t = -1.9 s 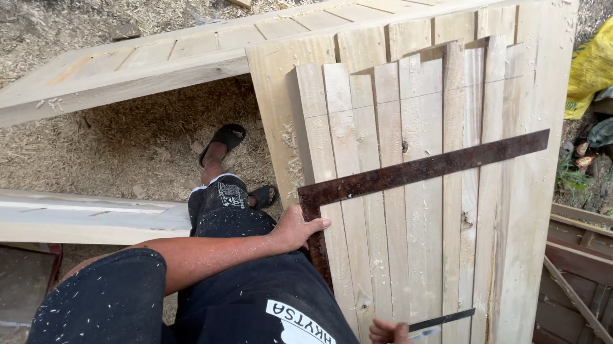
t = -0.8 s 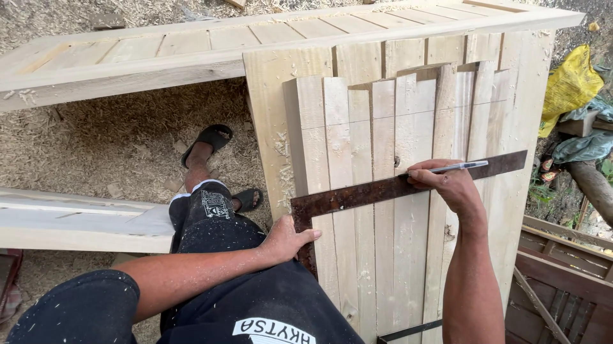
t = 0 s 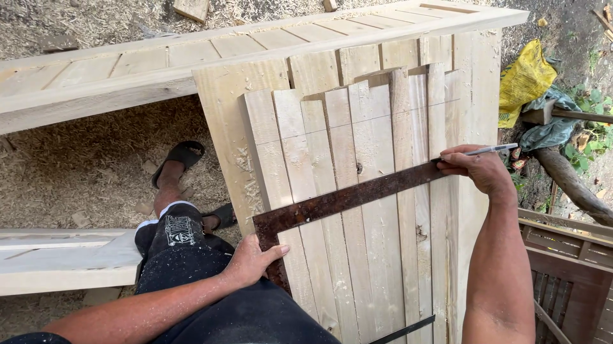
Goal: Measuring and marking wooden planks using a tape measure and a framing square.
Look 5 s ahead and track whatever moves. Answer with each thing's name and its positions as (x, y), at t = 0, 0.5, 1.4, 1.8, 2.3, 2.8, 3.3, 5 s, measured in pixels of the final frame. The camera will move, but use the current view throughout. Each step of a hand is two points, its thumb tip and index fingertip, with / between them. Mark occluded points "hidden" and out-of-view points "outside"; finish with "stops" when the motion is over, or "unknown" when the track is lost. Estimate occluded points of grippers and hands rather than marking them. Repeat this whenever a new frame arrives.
rusty framing square: (345, 198) (344, 197) (347, 196) (334, 161) (327, 134) (331, 149) (340, 151) (334, 147)
ballpoint pen: (484, 150) (510, 146) (342, 306) (281, 322) (291, 322) (299, 328) (305, 335) (371, 336)
left hand: (286, 247)/(278, 247) (285, 246)/(278, 248) (280, 239)/(275, 237) (265, 209)/(263, 210) (263, 189)/(261, 192) (256, 203)/(254, 201) (260, 202)/(249, 209) (263, 197)/(257, 203)
right hand: (449, 155)/(445, 154) (475, 146)/(473, 143) (332, 297)/(335, 296) (272, 326)/(287, 319) (285, 303)/(273, 298) (295, 316)/(273, 307) (298, 309)/(276, 302) (361, 316)/(339, 315)

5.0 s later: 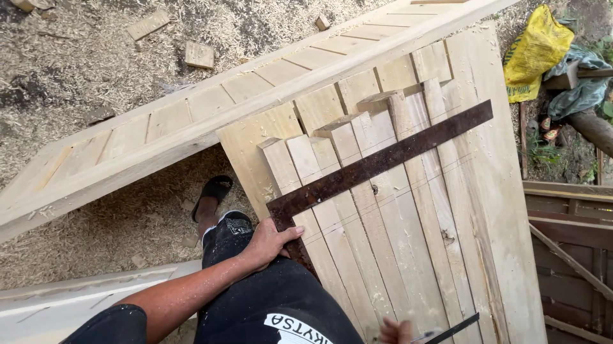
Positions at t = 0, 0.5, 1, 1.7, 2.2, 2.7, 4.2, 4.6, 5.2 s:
rusty framing square: (356, 173) (368, 166) (374, 164) (362, 171) (360, 171) (360, 171) (361, 170) (357, 172) (363, 176)
ballpoint pen: (421, 337) (329, 170) (364, 158) (438, 125) (443, 120) (468, 112) (511, 90) (461, 109) (363, 203)
left hand: (302, 228)/(298, 232) (305, 226)/(302, 228) (306, 227)/(302, 232) (308, 227)/(298, 238) (307, 226)/(303, 229) (307, 225)/(304, 226) (304, 226)/(300, 233) (306, 224)/(299, 230) (310, 240)/(309, 229)
right hand: (409, 319)/(388, 320) (302, 177)/(298, 175) (335, 170)/(336, 168) (403, 138)/(402, 137) (410, 133)/(408, 131) (434, 124)/(431, 123) (476, 105)/(474, 103) (457, 109)/(456, 106) (340, 218)/(343, 222)

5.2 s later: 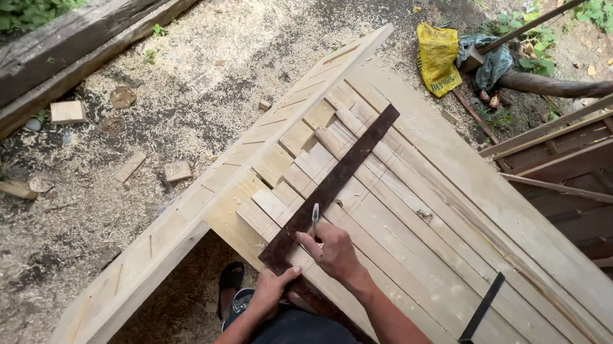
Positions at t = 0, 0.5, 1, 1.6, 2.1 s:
rusty framing square: (318, 201) (351, 250) (460, 343) outside hidden
ballpoint pen: (315, 218) outside outside outside hidden
left hand: (298, 270)/(297, 264) outside/(331, 334) outside outside outside
right hand: (301, 236)/(308, 239) outside outside outside unknown

